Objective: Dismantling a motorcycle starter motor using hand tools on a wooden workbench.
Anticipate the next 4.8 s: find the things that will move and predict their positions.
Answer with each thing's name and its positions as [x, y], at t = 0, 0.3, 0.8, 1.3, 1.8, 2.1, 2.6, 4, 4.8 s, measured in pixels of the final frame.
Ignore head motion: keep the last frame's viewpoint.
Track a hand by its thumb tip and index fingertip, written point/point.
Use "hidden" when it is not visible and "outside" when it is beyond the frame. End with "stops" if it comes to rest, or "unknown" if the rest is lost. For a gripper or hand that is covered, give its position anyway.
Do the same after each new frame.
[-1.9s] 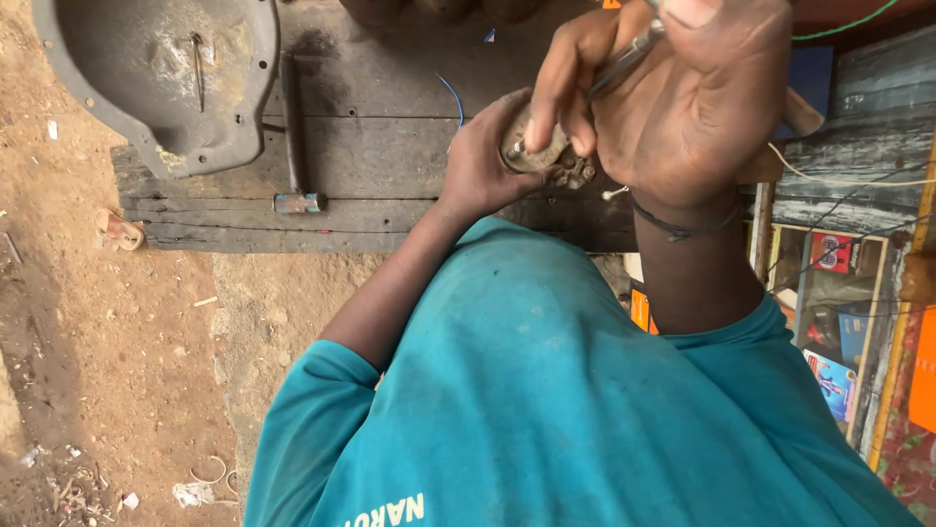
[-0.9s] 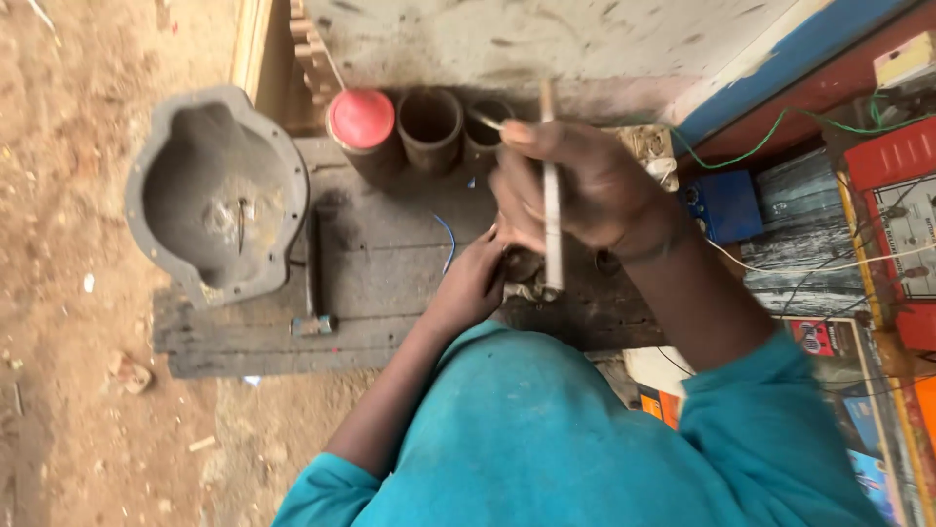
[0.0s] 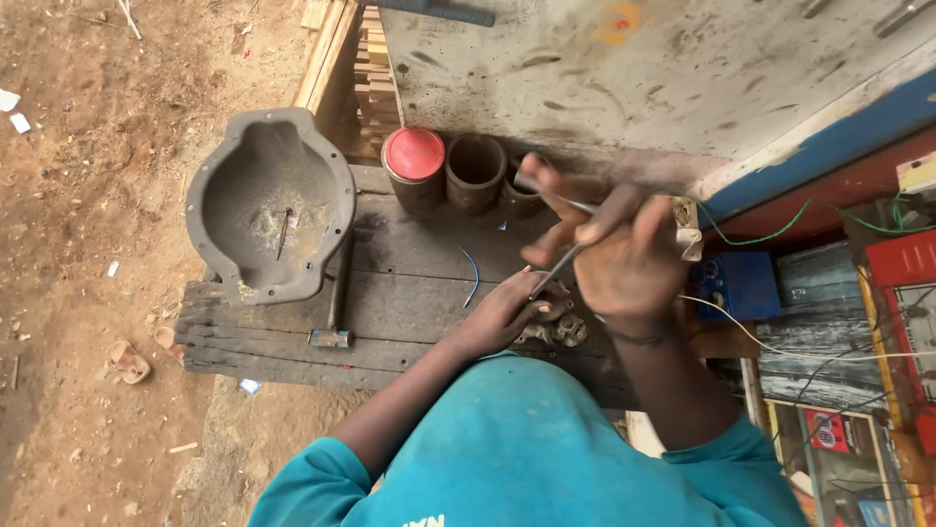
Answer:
metal T-handle socket wrench: [567, 259] [602, 285] [580, 276] [582, 264] [630, 302] [612, 244] [613, 246] hidden [573, 218]
starter motor body: [550, 322] [547, 324] [554, 326] [556, 328] [562, 318] [573, 312] [574, 310] [562, 311] [565, 290]
round metal motor end cap: [550, 300] [551, 302] [552, 305] [552, 304] [559, 299] [563, 296] [569, 291] hidden hidden
left hand: [547, 307]/[561, 291] [543, 310]/[555, 285] [545, 313]/[552, 284] [547, 315]/[559, 288] [550, 309]/[568, 281] [557, 305]/[568, 278] [564, 311]/[568, 269] [558, 315]/[557, 284] [548, 277]/[545, 259]
right hand: [676, 228]/[592, 243] [587, 212]/[537, 235] [524, 262]/[528, 253] [639, 260]/[601, 239] [591, 345]/[597, 259] [739, 215]/[641, 219] [565, 242]/[549, 219] [544, 244]/[552, 224] [595, 244]/[584, 226]

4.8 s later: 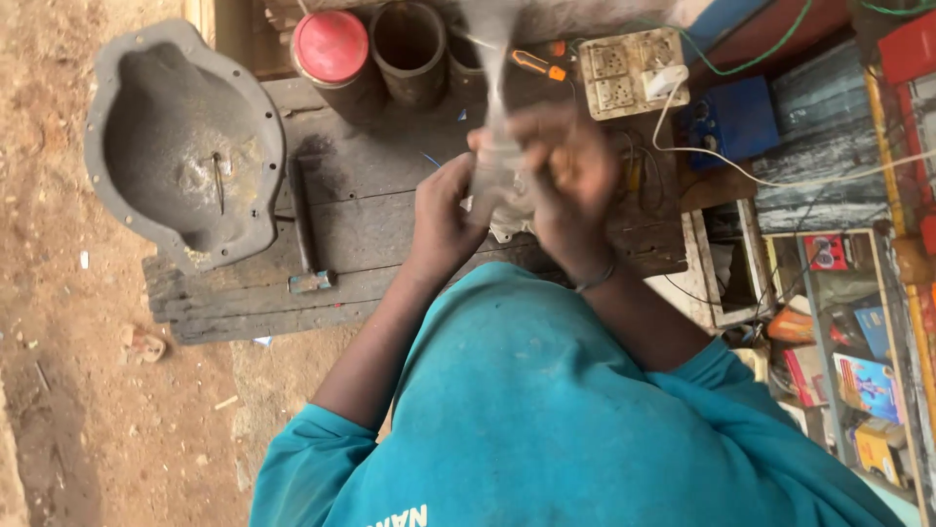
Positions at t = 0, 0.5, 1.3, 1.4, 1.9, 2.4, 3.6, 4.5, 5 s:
metal T-handle socket wrench: [497, 124] [563, 121] [648, 113] [652, 120] [630, 148] [608, 181] [487, 140] [491, 166] [509, 171]
starter motor body: [510, 214] [519, 209] [527, 205] [529, 205] [525, 203] [515, 205] [522, 209] [528, 227] [528, 229]
round metal motor end cap: hidden [521, 188] [520, 180] [521, 180] [518, 179] [513, 182] [508, 188] [514, 207] [515, 211]
left hand: [498, 194]/[489, 175] [504, 210]/[503, 188] [515, 207]/[497, 184] [507, 211]/[503, 192] [505, 206]/[495, 202] [408, 168]/[404, 163] [528, 222]/[490, 156] [514, 240]/[522, 183] [516, 239]/[511, 191]
right hand: [529, 153]/[516, 129] [547, 141]/[519, 122] [636, 127]/[598, 130] [636, 131]/[599, 141] [648, 135]/[603, 150] [664, 147]/[624, 166] [602, 23]/[519, 72] [510, 105]/[457, 180] [497, 132]/[509, 196]

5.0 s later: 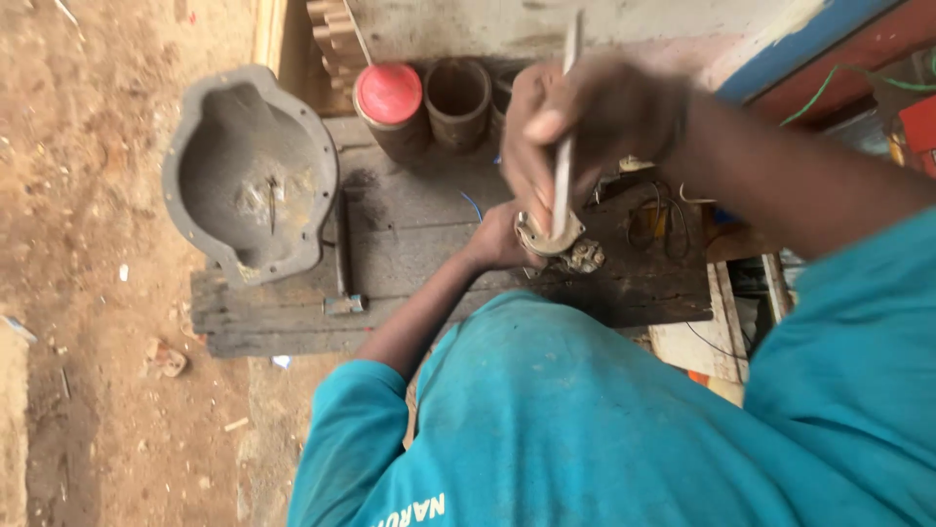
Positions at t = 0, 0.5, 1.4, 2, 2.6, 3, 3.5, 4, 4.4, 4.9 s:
metal T-handle socket wrench: [562, 168] [557, 157] [551, 196] [580, 180] [611, 163] [591, 167] [594, 149] [589, 140] [590, 138] [598, 144]
round metal motor end cap: [548, 231] [553, 231] [558, 240] [552, 243] [568, 235] [562, 231] [555, 225] stops
left hand: [545, 261]/[544, 215] [548, 264]/[548, 217] [551, 272]/[551, 223] [552, 275]/[562, 206] [549, 231]/[565, 192] [563, 211]/[566, 189] [545, 203]/[545, 175] [544, 214]/[547, 192] [530, 210]/[531, 188] [527, 212]/[543, 191]
right hand: [555, 133]/[558, 192] [526, 124]/[488, 112] [533, 160]/[600, 125] [657, 262]/[541, 281] [603, 76]/[612, 145] [575, 184]/[578, 155] [550, 176]/[560, 127] [562, 151]/[551, 119] [563, 154]/[548, 123] [557, 151]/[544, 135]

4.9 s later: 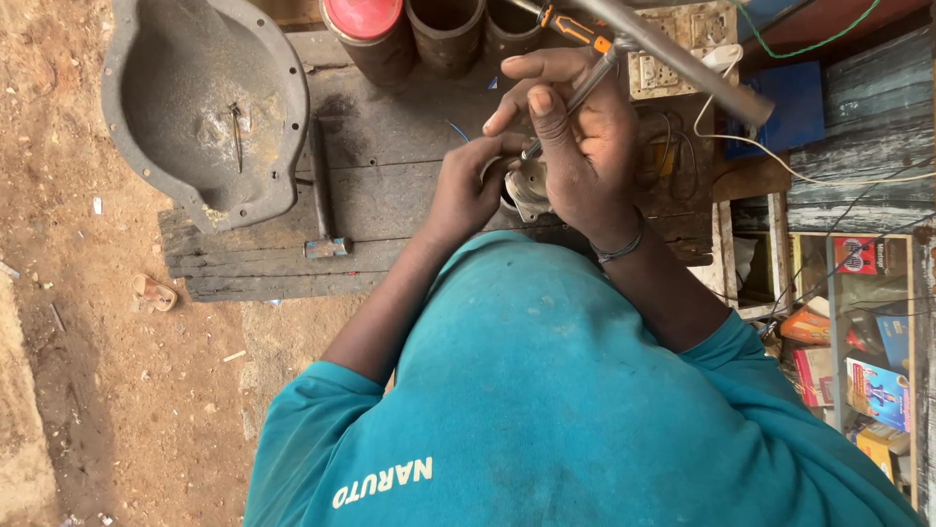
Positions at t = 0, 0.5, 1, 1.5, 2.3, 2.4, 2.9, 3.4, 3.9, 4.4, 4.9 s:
metal T-handle socket wrench: [585, 88] [586, 95] [587, 112] [751, 143] [654, 177] [642, 176] [630, 167] [622, 158] stops
starter motor body: [528, 199] [528, 199] [529, 200] [549, 195] [549, 185] stops
round metal motor end cap: [532, 179] [531, 179] [540, 173] [549, 166] [545, 157] [545, 157] [546, 152] stops
long thin motor bolt: hidden hidden hidden [522, 164] [522, 164] [522, 164] [522, 164] [521, 160] [519, 156] [517, 152] [524, 144]
left hand: [509, 164]/[527, 141] [521, 168]/[530, 141] [523, 172]/[522, 143] [527, 171]/[515, 157] [519, 182]/[496, 150] [515, 173]/[502, 138] [512, 153]/[514, 131] [524, 152]/[514, 130] [528, 156]/[505, 115] [512, 161]/[478, 119] [511, 139]/[511, 124]
right hand: [536, 97]/[521, 75] [531, 107]/[509, 84] [538, 122]/[516, 115] [663, 145]/[637, 134] [620, 203]/[607, 202] [611, 207]/[597, 206] [579, 204]/[599, 200] [572, 194]/[597, 173] stops

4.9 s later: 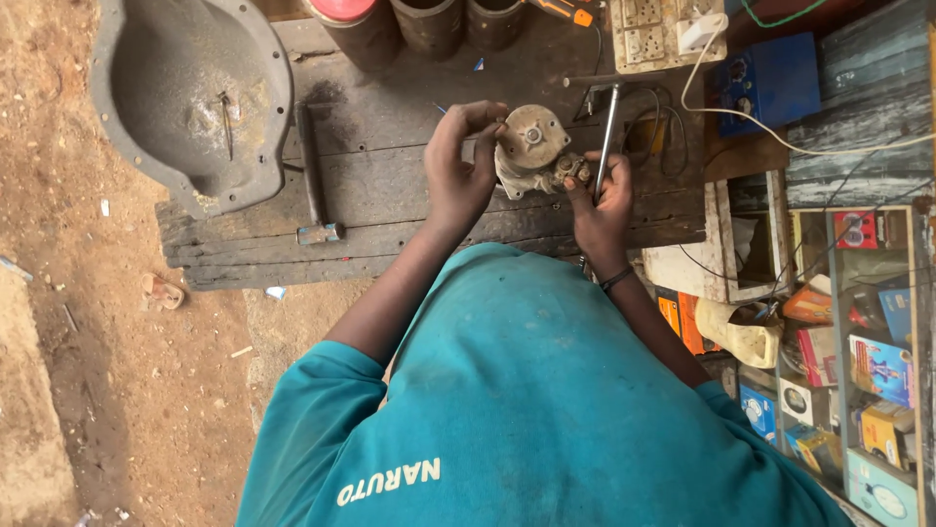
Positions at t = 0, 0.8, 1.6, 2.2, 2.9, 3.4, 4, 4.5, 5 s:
metal T-handle socket wrench: [607, 141] [608, 143] [614, 242] [611, 235] [640, 230] [636, 225] [630, 213] [587, 227] [582, 230]
starter motor body: [534, 167] [528, 171] [531, 164] [528, 171] [526, 172] [528, 166] [519, 141] stops
round metal motor end cap: [532, 135] [524, 143] [526, 136] [522, 142] [519, 141] [518, 137] [478, 52] [218, 110] [208, 134]
long thin motor bolt: [505, 132] hidden [232, 119] stops
left hand: [494, 128]/[493, 112] [224, 123]/[218, 109] [526, 189]/[508, 84] [523, 189]/[506, 108] [522, 189]/[506, 110] [525, 189]/[505, 106] [504, 122]/[455, 27] [260, 125]/[193, 115] [244, 154]/[177, 146]
right hand: [565, 178]/[589, 157] [561, 183]/[588, 161] [612, 223]/[599, 215] [605, 221]/[583, 208] [624, 210]/[601, 207] [617, 206]/[601, 210] [620, 202]/[601, 201] [592, 249]/[589, 244] [585, 210]/[588, 195]

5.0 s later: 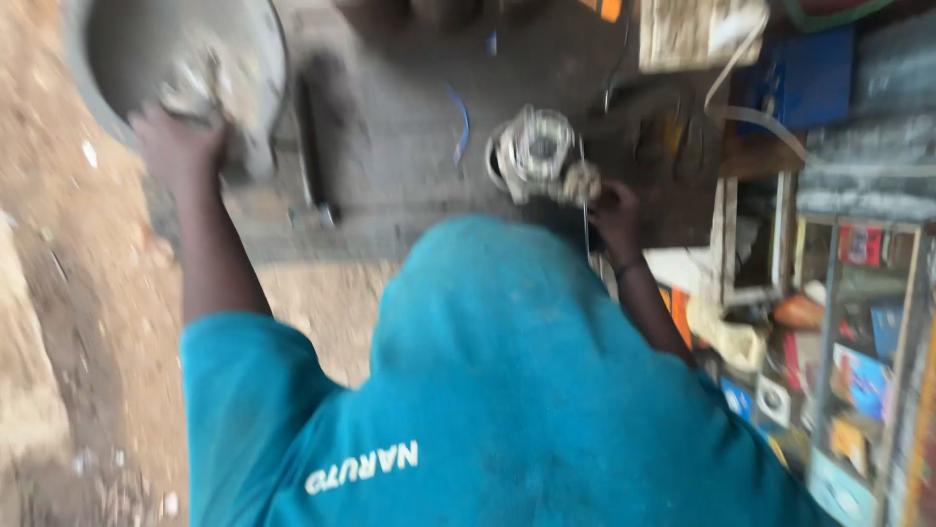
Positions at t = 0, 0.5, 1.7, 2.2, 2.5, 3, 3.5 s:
round metal motor end cap: [190, 100] [205, 89] stops
beige and blue insulating paper strip: hidden hidden [628, 130] [507, 180] [499, 188] [368, 126] hidden
left hand: [230, 121]/[156, 108] [243, 111]/[179, 78] [497, 161]/[511, 145] [486, 160]/[514, 158] [492, 186]/[499, 157] [359, 128]/[350, 110] [382, 207]/[398, 221]
right hand: [591, 201]/[597, 185] [538, 122]/[545, 117] [640, 130]/[629, 133] [512, 186]/[523, 167] [503, 195]/[511, 158] [509, 211]/[506, 201] [504, 244]/[507, 238]

